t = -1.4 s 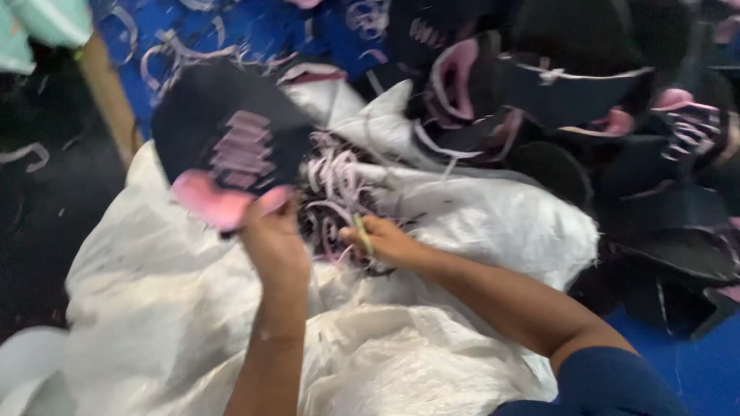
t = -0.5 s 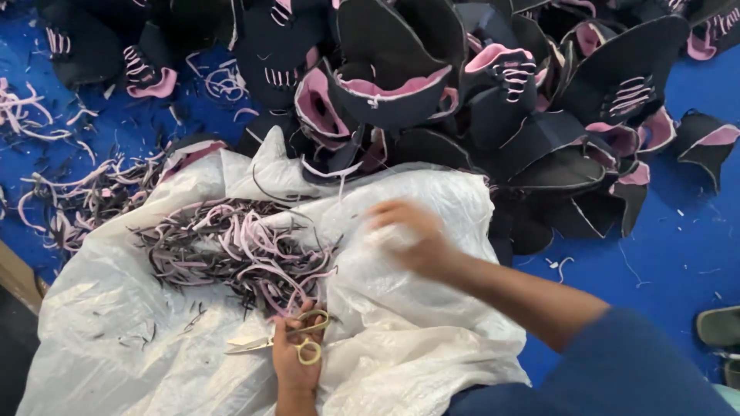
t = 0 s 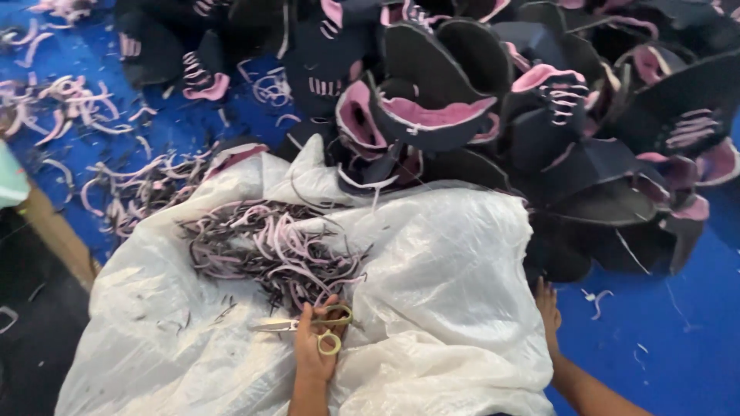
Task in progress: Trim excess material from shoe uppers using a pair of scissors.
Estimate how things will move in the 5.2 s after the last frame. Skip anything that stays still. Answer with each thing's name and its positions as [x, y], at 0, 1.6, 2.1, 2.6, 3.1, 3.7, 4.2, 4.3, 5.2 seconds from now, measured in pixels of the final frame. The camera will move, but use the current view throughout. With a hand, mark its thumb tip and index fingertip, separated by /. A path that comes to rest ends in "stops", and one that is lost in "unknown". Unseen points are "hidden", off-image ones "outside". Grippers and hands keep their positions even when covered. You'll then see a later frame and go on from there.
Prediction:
navy shoe upper with pink lining: [364, 118] [364, 118] [364, 118] [370, 117] [443, 76] hidden hidden hidden hidden
navy shoe upper with pink lining: hidden [377, 171] [377, 171] [377, 171] [377, 171] [390, 147] [353, 119] [321, 155] [314, 70]
left hand: [302, 308]/[318, 317] [302, 305]/[319, 304] [308, 307]/[324, 306] [311, 310]/[327, 306] stops
right hand: [507, 306]/[536, 280] [449, 61]/[466, 25] [400, 168]/[435, 113] [388, 139]/[408, 100] [433, 47]/[444, 33] [387, 186]/[389, 137] [341, 141]/[348, 142] [318, 180]/[327, 175] [389, 144]/[391, 137]

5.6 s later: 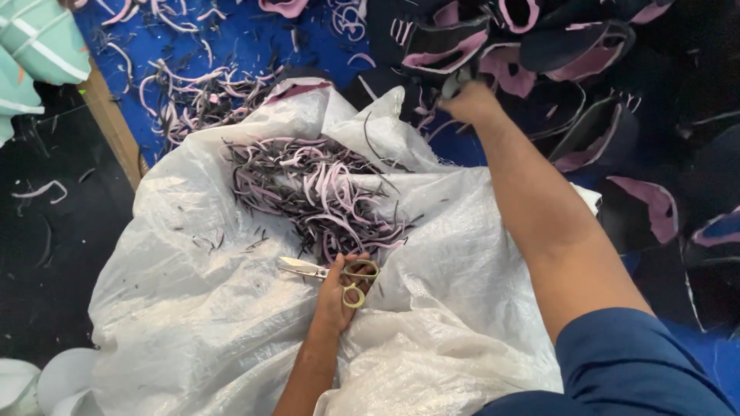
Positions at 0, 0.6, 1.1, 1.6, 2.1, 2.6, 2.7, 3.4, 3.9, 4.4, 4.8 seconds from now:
gold-handled scissors: [332, 274] [347, 267] [275, 276] [286, 269] [297, 268] [300, 272] [305, 275] [322, 236] [324, 231] [327, 232] [329, 227]
navy shoe upper with pink lining: [491, 72] [394, 49] [337, 217] [312, 227] [332, 219] [313, 227] [295, 226] [305, 235] [306, 235] [308, 232] [308, 227]
left hand: [338, 258]/[353, 259] [349, 249]/[369, 247] [275, 259]/[288, 263] [284, 254]/[303, 248] [306, 252]/[326, 246] [248, 263]/[279, 249] [229, 266]/[263, 254] [270, 254]/[297, 261] [280, 247]/[301, 267] [277, 243]/[301, 263] [276, 237]/[296, 261]
right hand: [443, 104]/[461, 89] [416, 141]/[392, 137] [358, 250]/[342, 253] [313, 279]/[311, 274] [320, 301]/[318, 277] [329, 307]/[326, 305] [329, 323]/[315, 312] [343, 257]/[344, 245] stops

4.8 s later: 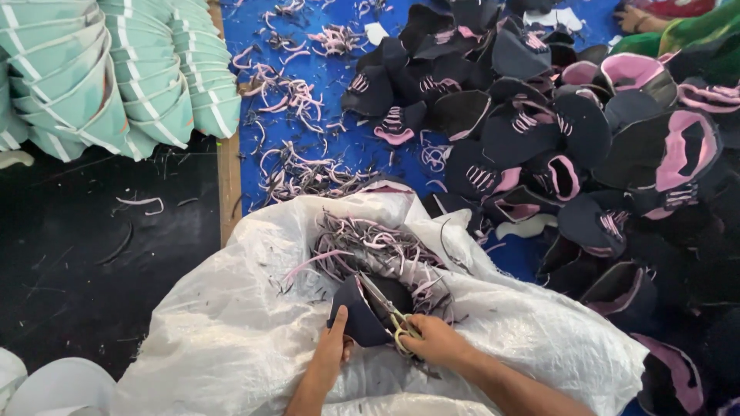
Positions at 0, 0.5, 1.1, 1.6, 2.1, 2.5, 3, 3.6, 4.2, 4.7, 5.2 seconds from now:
gold-handled scissors: [393, 313] [395, 319] [395, 313] [394, 314] [393, 315] [393, 316] [392, 318] [390, 321] [437, 282] [383, 331] [384, 331]
navy shoe upper with pink lining: [370, 309] [371, 312] [374, 310] [372, 311] [374, 312] [373, 313] [372, 315] [368, 317] [365, 319] stops
left hand: [341, 309]/[347, 338] [341, 313]/[347, 345] [344, 311]/[352, 340] [343, 312]/[351, 344] [343, 312]/[352, 344] [343, 312]/[354, 344] [343, 314]/[354, 342] [340, 316]/[352, 341] [335, 320]/[347, 353] [340, 321]/[346, 350] [344, 326]/[348, 346]
right hand: [402, 341]/[404, 334] [402, 345]/[404, 339] [402, 343]/[406, 336] [400, 345]/[406, 339] [401, 346]/[407, 338] [401, 346]/[407, 339] [400, 349]/[407, 338] [396, 352]/[405, 342] [422, 297]/[416, 308] [393, 362]/[401, 353] [397, 361]/[404, 346]

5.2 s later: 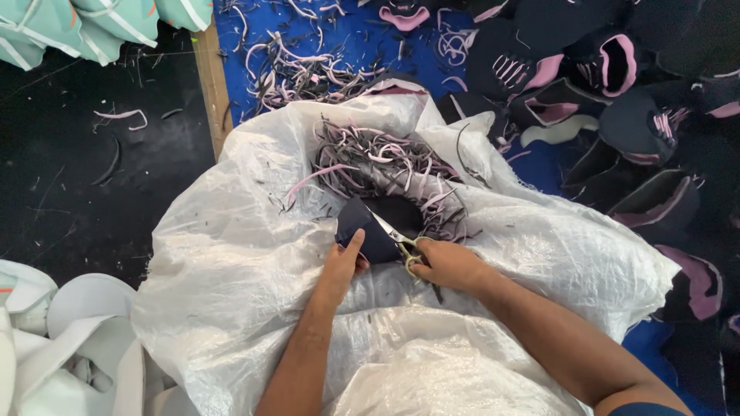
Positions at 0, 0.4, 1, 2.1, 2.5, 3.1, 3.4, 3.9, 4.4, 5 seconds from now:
gold-handled scissors: [399, 238] [399, 232] [381, 249] [389, 241] [402, 233] [406, 233] [439, 196] [618, 193] [526, 168] [526, 163]
navy shoe upper with pink lining: [378, 229] [371, 223] [335, 209] [356, 212] [349, 210] [339, 217] [383, 219] [517, 165] [716, 84] [716, 84]
navy shoe upper with pink lining: [397, 86] [397, 86] [397, 86] [397, 86] [397, 86] [397, 86] [397, 86] [397, 86] [397, 86] [342, 33]
left hand: [358, 232]/[362, 251] [332, 226]/[348, 239] [306, 221]/[314, 213] [341, 232]/[343, 218] [330, 229]/[338, 216] [278, 227]/[296, 235] [314, 223]/[338, 233] [359, 226]/[360, 222] [377, 88]/[359, 65] [308, 68]/[297, 55]
right hand: [411, 268]/[420, 253] [411, 262]/[420, 253] [396, 290]/[408, 264] [393, 284]/[409, 260] [398, 256]/[408, 258] [408, 250]/[408, 247] [421, 228]/[421, 230] [612, 177]/[588, 179] [511, 185]/[495, 193] [508, 177]/[494, 186]

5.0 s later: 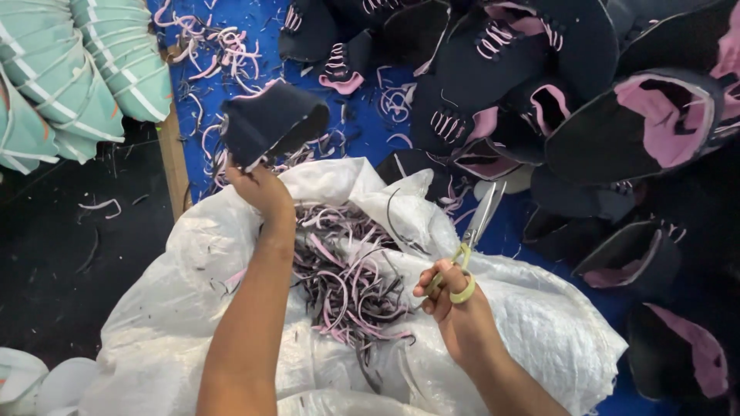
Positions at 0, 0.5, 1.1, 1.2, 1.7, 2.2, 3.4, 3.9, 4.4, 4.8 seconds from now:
gold-handled scissors: [468, 243] [459, 266] [384, 326] [384, 322] [382, 307] [368, 322] [343, 359] [343, 345] [347, 357] [347, 343]
navy shoe upper with pink lining: [273, 122] [324, 329] [384, 349] [396, 353] [405, 347] [379, 365] [351, 408] [349, 395] [309, 376] [296, 379]
left hand: [251, 157]/[239, 146] [275, 323]/[280, 300] [310, 341]/[332, 326] [326, 341]/[335, 321] [349, 352]/[358, 336] [354, 361]/[359, 359] [325, 385]/[333, 350] [331, 377]/[338, 360] [258, 356]/[268, 329] [231, 364]/[260, 340]
right hand: [448, 262]/[436, 270] [435, 287]/[427, 295] [380, 349]/[384, 336] [374, 349]/[378, 337] [379, 338]/[379, 328] [367, 354]/[370, 343] [354, 380]/[359, 366] [352, 372]/[365, 362] [368, 383]/[369, 353] [371, 368]/[370, 347]

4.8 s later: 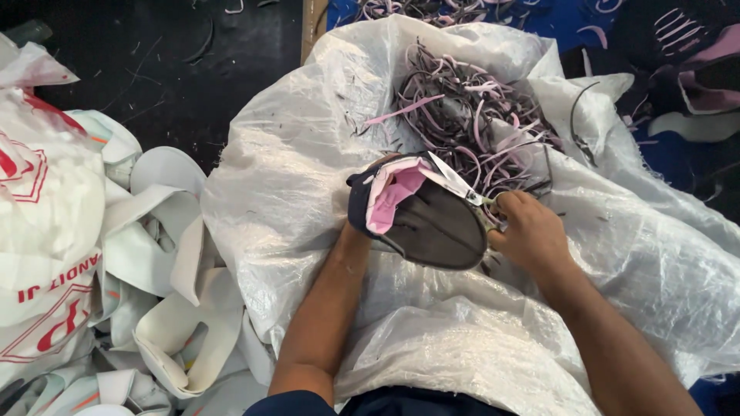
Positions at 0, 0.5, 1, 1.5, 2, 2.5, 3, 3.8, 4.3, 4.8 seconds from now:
gold-handled scissors: [476, 200] [477, 199] [475, 203] [471, 210] [464, 212] [467, 213] [463, 215] [470, 209] stops
left hand: [381, 169]/[409, 159] [405, 175]/[420, 164] [418, 182]/[423, 173] [397, 170]/[399, 170] [398, 175]/[403, 174] [395, 178]/[401, 180] [409, 193]/[411, 202] [424, 200]/[427, 207] [433, 206]/[437, 202] [426, 193]/[431, 187]
right hand: [494, 229]/[500, 211] [493, 228]/[500, 210] [480, 227]/[500, 217] [469, 239]/[492, 222] [461, 230]/[488, 234] [463, 242]/[488, 226] [464, 234]/[488, 238] [466, 232]/[486, 233] [466, 233]/[485, 234] [463, 245]/[487, 230]

